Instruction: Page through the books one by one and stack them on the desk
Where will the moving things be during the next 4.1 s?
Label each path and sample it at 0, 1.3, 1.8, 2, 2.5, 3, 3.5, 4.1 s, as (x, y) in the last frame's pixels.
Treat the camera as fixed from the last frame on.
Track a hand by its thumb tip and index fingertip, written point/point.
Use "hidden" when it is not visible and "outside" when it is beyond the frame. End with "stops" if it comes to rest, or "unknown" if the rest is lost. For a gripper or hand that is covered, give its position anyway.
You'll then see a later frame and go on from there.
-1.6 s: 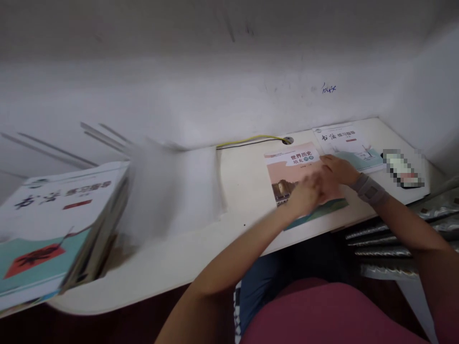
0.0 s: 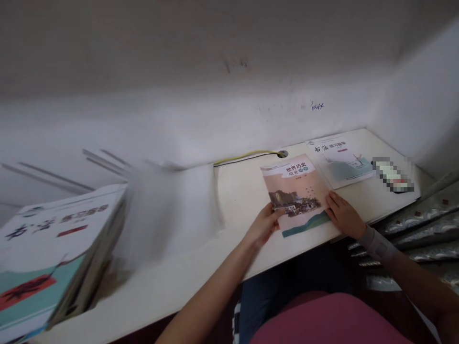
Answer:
pink history book with green bottom band: (296, 195) (341, 160) (343, 159) (343, 160) (345, 161) (337, 163) stops
clear plastic book cover: hidden hidden hidden hidden hidden (170, 217) (174, 213) (180, 212)
left hand: (284, 208)/(281, 202) (334, 183)/(334, 171) (342, 183)/(340, 169) (338, 188)/(338, 176) (337, 197)/(336, 179) (224, 227)/(215, 212) (201, 241)/(203, 240) (200, 233)/(206, 240)
right hand: (327, 210)/(322, 197) (369, 178)/(369, 179) (366, 176)/(368, 179) (372, 173)/(373, 175) (374, 179)/(375, 180) (359, 181)/(359, 174) (268, 234)/(262, 226) (261, 242)/(257, 225)

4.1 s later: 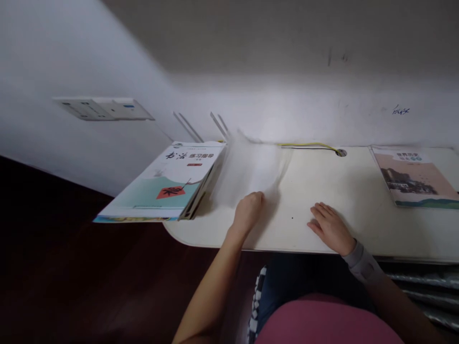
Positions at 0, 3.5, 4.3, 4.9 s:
white and teal calligraphy book: (166, 181) (345, 199) (291, 180) (289, 197)
clear plastic book cover: (257, 175) (256, 180) (246, 180) (246, 180)
left hand: (264, 196)/(265, 203) (284, 205)/(273, 190) unknown
right hand: (308, 224)/(307, 208) (355, 237)/(349, 229) (271, 214)/(267, 195) (259, 222)/(258, 217)

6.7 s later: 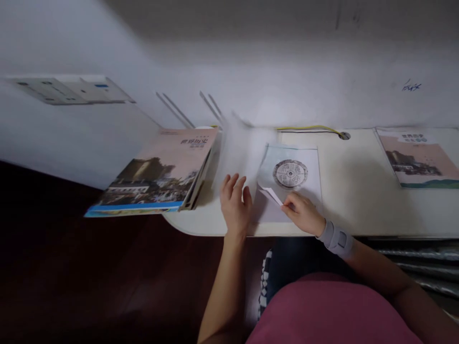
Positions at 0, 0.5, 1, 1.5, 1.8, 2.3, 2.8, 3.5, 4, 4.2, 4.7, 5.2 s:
white and teal calligraphy book: (290, 183) (293, 181) (302, 184) (308, 186) (310, 186) stops
left hand: (246, 190)/(247, 177) (330, 214)/(317, 183) (350, 223)/(348, 200) (360, 226)/(356, 202) (364, 228)/(359, 205) (367, 233)/(362, 207) (363, 238)/(357, 212) (342, 164)/(346, 156) (343, 160)/(348, 152) (345, 161)/(348, 154) (356, 221)/(349, 197) (362, 221)/(358, 193)
right hand: (283, 206)/(286, 211) (322, 209)/(315, 207) (359, 225)/(359, 204) (365, 222)/(365, 200) (362, 222)/(364, 201) (362, 221)/(364, 201) (359, 220)/(356, 204) (358, 220)/(355, 203) (357, 220)/(354, 203) (356, 220)/(354, 203) (370, 206)/(370, 188) (368, 207)/(371, 187)

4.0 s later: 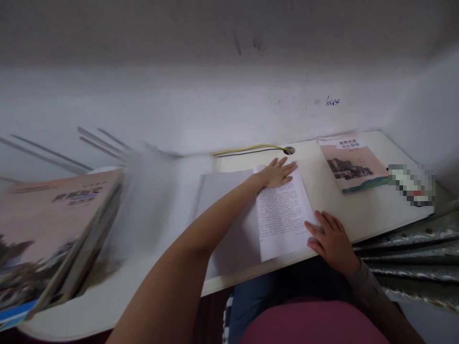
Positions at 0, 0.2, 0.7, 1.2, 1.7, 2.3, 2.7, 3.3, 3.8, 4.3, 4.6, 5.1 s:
white and teal calligraphy book: (258, 216) (258, 216) (256, 216) (260, 216) (262, 217) (264, 216) (266, 213) (269, 212) (269, 211) (273, 213) (273, 211) (276, 211)
clear plastic book cover: (172, 205) (172, 205) (172, 205) (172, 205) (172, 205) (172, 205) (172, 205) (172, 205) (172, 205) (172, 205) (172, 205) (181, 205)
left hand: (292, 178)/(297, 167) (292, 179)/(297, 170) (308, 244)/(301, 217) (315, 242)/(308, 211) (303, 233)/(294, 207) (309, 234)/(301, 208) (313, 233)/(305, 207) (226, 225)/(209, 209) (212, 229)/(199, 213) (214, 231)/(200, 213) (215, 231)/(200, 214) (201, 230)/(191, 215)
right hand: (310, 242)/(306, 223) (309, 242)/(305, 224) (322, 221)/(321, 202) (320, 223)/(321, 201) (321, 222)/(320, 201) (320, 224)/(321, 201) (320, 224)/(322, 202) (290, 235)/(291, 215) (290, 232)/(293, 211) (293, 232)/(297, 211) (295, 232)/(298, 210) (292, 235)/(288, 215)

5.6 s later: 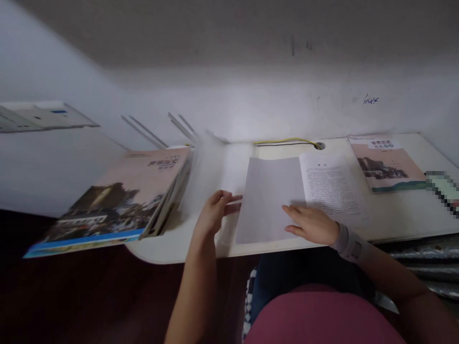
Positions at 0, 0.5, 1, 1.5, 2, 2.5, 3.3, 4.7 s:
white and teal calligraphy book: (301, 196) (297, 192) (331, 192) (330, 191) (331, 193) (328, 189) (328, 192) (324, 193)
left hand: (232, 194)/(229, 199) (238, 186)/(237, 192) (226, 201)/(215, 188) (311, 218)/(300, 200) (312, 219)/(298, 200) (317, 220)/(302, 200) (271, 205)/(274, 191) (265, 206)/(257, 189)
right hand: (285, 228)/(279, 210) (289, 186)/(285, 163) (353, 187)/(346, 179) (362, 191)/(361, 182) (362, 196)/(361, 182) (358, 195)/(353, 178) (299, 207)/(294, 193) (276, 224)/(279, 200)

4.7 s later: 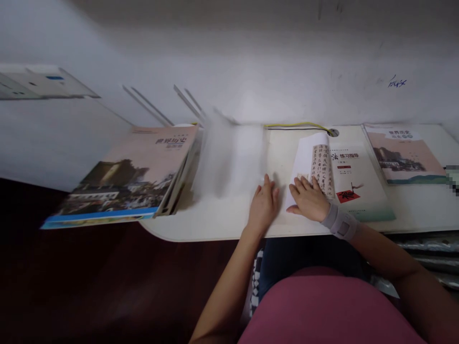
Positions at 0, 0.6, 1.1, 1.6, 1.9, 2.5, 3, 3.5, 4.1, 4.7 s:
white and teal calligraphy book: (337, 182) (333, 182) (332, 182) (329, 183) (327, 182) (325, 184) (325, 184) (321, 183) (318, 182) (323, 184)
clear plastic book cover: (240, 172) (240, 172) (240, 172) (240, 172) (249, 177) (254, 183) (260, 181) (258, 182) (258, 183) (255, 181)
left hand: (277, 191)/(268, 174) (286, 201)/(280, 182) (283, 202)/(279, 184) (270, 204)/(266, 187) (269, 208)/(271, 194) (276, 217)/(281, 199) (275, 214)/(281, 206) (269, 214)/(274, 204) (259, 207)/(263, 198) (332, 196)/(315, 174)
right hand: (287, 209)/(290, 186) (287, 220)/(285, 202) (297, 210)/(289, 196) (294, 205)/(285, 189) (308, 214)/(301, 198) (299, 242)/(285, 221) (299, 241)/(284, 216) (295, 245)/(277, 226) (290, 245)/(274, 226) (324, 174)/(323, 162)

